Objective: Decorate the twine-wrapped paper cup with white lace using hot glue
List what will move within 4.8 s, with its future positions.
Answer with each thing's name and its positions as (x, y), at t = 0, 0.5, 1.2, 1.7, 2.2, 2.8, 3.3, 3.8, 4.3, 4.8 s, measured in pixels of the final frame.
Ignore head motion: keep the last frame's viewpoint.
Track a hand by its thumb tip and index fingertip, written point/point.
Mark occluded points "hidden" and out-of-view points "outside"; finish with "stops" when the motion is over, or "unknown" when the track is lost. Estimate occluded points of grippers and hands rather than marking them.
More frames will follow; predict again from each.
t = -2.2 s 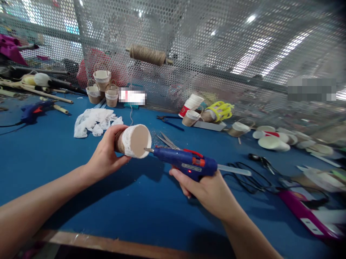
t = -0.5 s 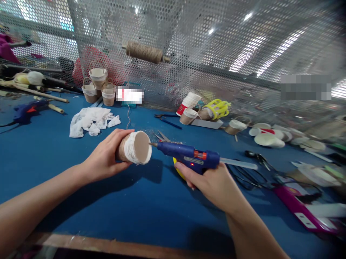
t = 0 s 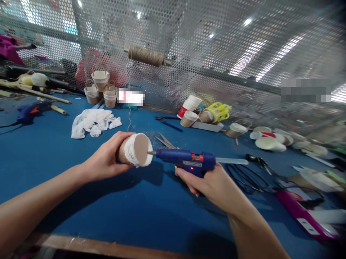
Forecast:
twine-wrapped paper cup with white lace: (135, 150) (133, 150) (132, 145) (129, 145) (129, 142) (138, 159) (135, 161) (136, 163) (134, 154) (147, 114)
blue hot glue gun: (187, 160) (189, 158) (184, 160) (177, 170) (186, 163) (197, 156) (191, 159) (190, 158) (208, 143) (198, 132)
left hand: (131, 162)/(138, 138) (132, 161)/(130, 136) (127, 150)/(130, 127) (123, 147)/(126, 124) (129, 152)/(127, 128) (128, 179)/(142, 150) (121, 177)/(142, 158) (119, 179)/(141, 158) (127, 165)/(139, 150) (150, 120)/(145, 112)
right hand: (175, 167)/(182, 176) (173, 166)/(180, 176) (168, 169)/(179, 182) (164, 176)/(170, 185) (168, 171)/(167, 176) (180, 163)/(178, 168) (178, 168)/(176, 172) (179, 168)/(176, 171) (193, 155)/(189, 155) (191, 134)/(194, 141)

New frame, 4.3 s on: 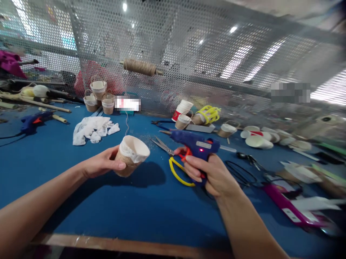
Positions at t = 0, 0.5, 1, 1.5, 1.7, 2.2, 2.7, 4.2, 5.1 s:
twine-wrapped paper cup with white lace: (131, 155) (143, 119) (146, 118) (150, 125) (150, 127) stops
blue hot glue gun: (196, 143) (190, 134) (179, 136) (187, 141) (188, 140) (189, 139) (190, 138) (190, 145) hidden
pair of thin metal wires: hidden hidden hidden hidden hidden hidden hidden (173, 122) (183, 125)
left hand: (126, 166)/(136, 152) (146, 125)/(142, 118) (145, 119)/(144, 117) (152, 134)/(149, 122) (148, 137)/(147, 125) (145, 121)/(145, 118) unknown
right hand: (182, 154)/(180, 155) (183, 136)/(187, 143) (180, 139)/(180, 138) (187, 144)/(190, 145) (188, 141)/(192, 146) (193, 140)/(195, 141) (194, 139)/(194, 142) (158, 144)/(159, 151) (168, 147)/(165, 146)

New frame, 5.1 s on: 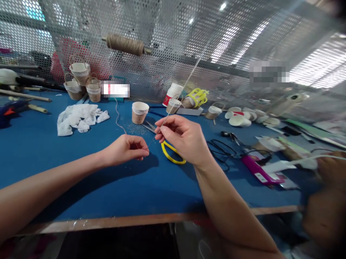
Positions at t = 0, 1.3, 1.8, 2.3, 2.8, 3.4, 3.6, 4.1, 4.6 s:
pair of thin metal wires: (174, 103) (170, 92) (158, 101) (149, 112) (151, 122) (155, 106) (155, 103) (154, 107) (157, 104)
left hand: (148, 154)/(145, 155) (142, 143)/(145, 144) (147, 137)/(141, 142) (147, 138)/(141, 144) (148, 140)/(147, 148) (138, 141)/(142, 142) (136, 141)/(140, 141) (140, 146)/(142, 146) (153, 132)/(151, 137)
right hand: (160, 127)/(157, 127) (154, 128)/(147, 128) (148, 131)/(142, 132) (143, 128)/(137, 128) (144, 133)/(140, 132) (144, 120)/(144, 127) (143, 119)/(144, 126) (145, 122)/(145, 129) (146, 123)/(144, 129)

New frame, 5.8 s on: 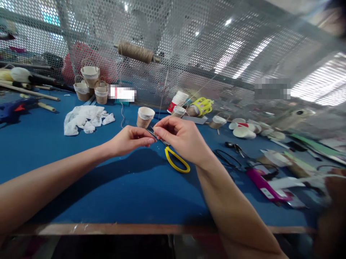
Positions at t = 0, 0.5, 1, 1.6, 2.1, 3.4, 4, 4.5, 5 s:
pair of thin metal wires: (164, 117) (164, 115) (165, 115) (164, 122) (155, 122) (157, 131) stops
left hand: (153, 143)/(155, 143) (156, 143)/(156, 144) (159, 140)/(154, 140) (155, 136)/(156, 131) (152, 129)/(149, 131) (152, 142)/(147, 149) (145, 139)/(146, 144) (148, 140)/(150, 140) (151, 133)/(148, 139)
right hand: (155, 129)/(155, 132) (156, 129)/(155, 132) (156, 130)/(156, 132) (161, 122)/(163, 122) (157, 122)/(158, 123) (160, 127)/(161, 128) (154, 132)/(156, 134) (156, 130)/(158, 131) (160, 129)/(161, 130)

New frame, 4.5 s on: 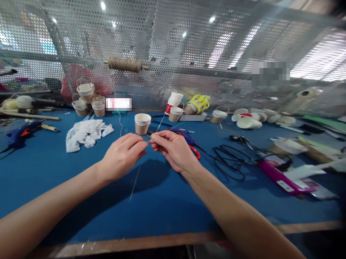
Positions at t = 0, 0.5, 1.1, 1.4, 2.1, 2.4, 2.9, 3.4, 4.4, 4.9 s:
left hand: (145, 147)/(147, 147) (147, 140)/(144, 146) (144, 148)/(142, 150) (143, 148)/(145, 150) (145, 148)/(149, 151) (145, 140)/(142, 141) (141, 147)/(148, 144) (147, 142)/(144, 146) (146, 140)/(141, 145) (141, 146)/(146, 143)
right hand: (150, 136)/(154, 137) (153, 135)/(155, 136) (151, 136)/(152, 138) (151, 137)/(153, 138) (152, 134)/(155, 136) (155, 132)/(156, 134) stops

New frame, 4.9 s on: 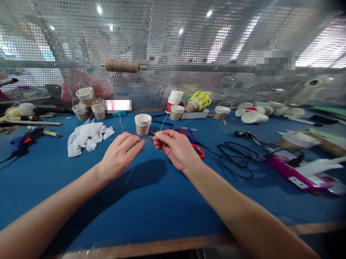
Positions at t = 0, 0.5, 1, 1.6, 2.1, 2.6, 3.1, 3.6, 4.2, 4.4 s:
left hand: (142, 148)/(147, 145) (143, 144)/(143, 151) (142, 146)/(145, 145) (141, 152)/(146, 153) (140, 141)/(141, 145) (137, 145)/(146, 145) (142, 141)/(142, 146) (137, 150)/(141, 154) (140, 144)/(137, 149) (140, 145)/(137, 148)

